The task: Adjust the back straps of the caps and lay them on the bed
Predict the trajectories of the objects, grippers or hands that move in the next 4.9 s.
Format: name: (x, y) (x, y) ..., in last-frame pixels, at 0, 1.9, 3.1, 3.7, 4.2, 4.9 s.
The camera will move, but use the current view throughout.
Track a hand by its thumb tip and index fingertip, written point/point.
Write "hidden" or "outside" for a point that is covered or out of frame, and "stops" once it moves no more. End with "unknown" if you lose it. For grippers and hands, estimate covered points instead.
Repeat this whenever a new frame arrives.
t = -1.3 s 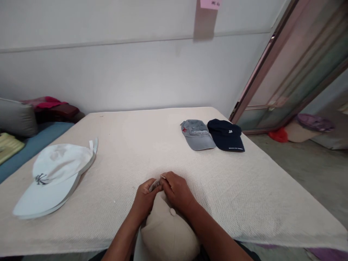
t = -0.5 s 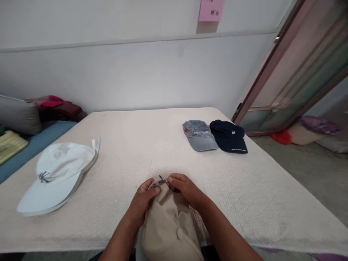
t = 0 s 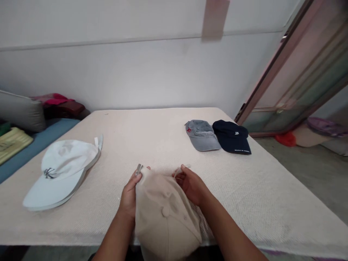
beige cap: (166, 216) (57, 161) (61, 168) stops
gray denim 'Always' cap: (202, 135) (202, 135) (202, 135) (203, 133) (195, 151) (173, 200)
left hand: (143, 175)/(146, 169) (40, 187)/(34, 186) unknown
right hand: (182, 166)/(178, 171) (175, 169)/(175, 170) (192, 170)/(191, 168) (221, 167)/(220, 165) (220, 165)/(218, 166) (189, 178)/(181, 171)

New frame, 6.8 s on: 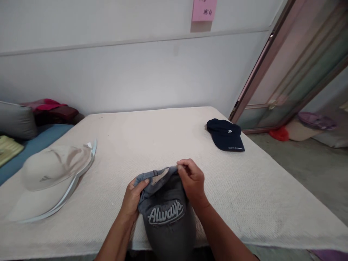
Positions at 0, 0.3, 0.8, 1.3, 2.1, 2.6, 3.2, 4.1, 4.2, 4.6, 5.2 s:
gray denim 'Always' cap: (166, 210) (171, 216) (173, 218) (172, 218) (173, 219) (173, 221) (173, 222) (172, 223) (173, 223) (172, 224) (174, 226)
left hand: (150, 179)/(152, 175) (155, 179)/(156, 177) (156, 180)/(155, 179) (155, 180)/(155, 178) (158, 182)/(158, 183) (158, 181)/(158, 180) (157, 181)/(159, 180) (159, 184)/(159, 184) (158, 183)/(159, 184) stops
right hand: (180, 166)/(178, 165) (167, 176)/(163, 175) (165, 181)/(162, 179) (168, 179)/(165, 178) (166, 181)/(164, 183) (167, 179)/(167, 181) (166, 181)/(165, 183) (165, 189)/(163, 190) (166, 188)/(164, 189) (167, 183)/(165, 182) (174, 176)/(171, 176)

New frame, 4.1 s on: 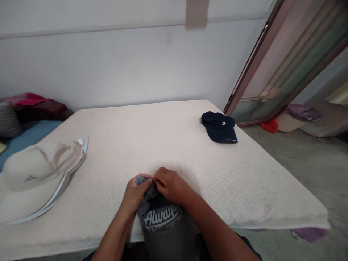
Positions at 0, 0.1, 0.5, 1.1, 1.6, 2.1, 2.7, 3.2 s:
gray denim 'Always' cap: (164, 216) (164, 216) (165, 217) (166, 218) (164, 222) (154, 215) (157, 208) (157, 210)
left hand: (152, 178)/(153, 179) (152, 177)/(153, 178) (152, 176)/(153, 176) (154, 177)/(154, 176) (150, 178)/(150, 176) (131, 173)/(129, 168) (134, 172)/(147, 171) (138, 169)/(147, 170)
right hand: (159, 182)/(157, 184) (160, 181)/(158, 183) (161, 177)/(159, 176) (168, 170)/(165, 169) (158, 177)/(159, 183) (171, 160)/(172, 167) (170, 162)/(164, 161) (165, 176)/(158, 173)

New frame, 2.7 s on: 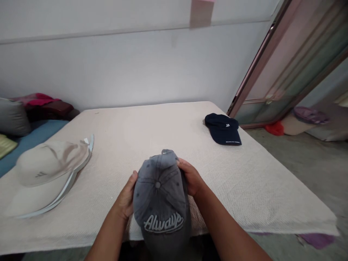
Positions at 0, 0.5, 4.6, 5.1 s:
left hand: (140, 171)/(152, 171) (143, 168)/(152, 169) (218, 146)/(218, 147) (213, 135)/(212, 135)
right hand: (175, 162)/(168, 161) (170, 176)/(163, 173) (239, 160)/(239, 159) (242, 161)/(242, 158)

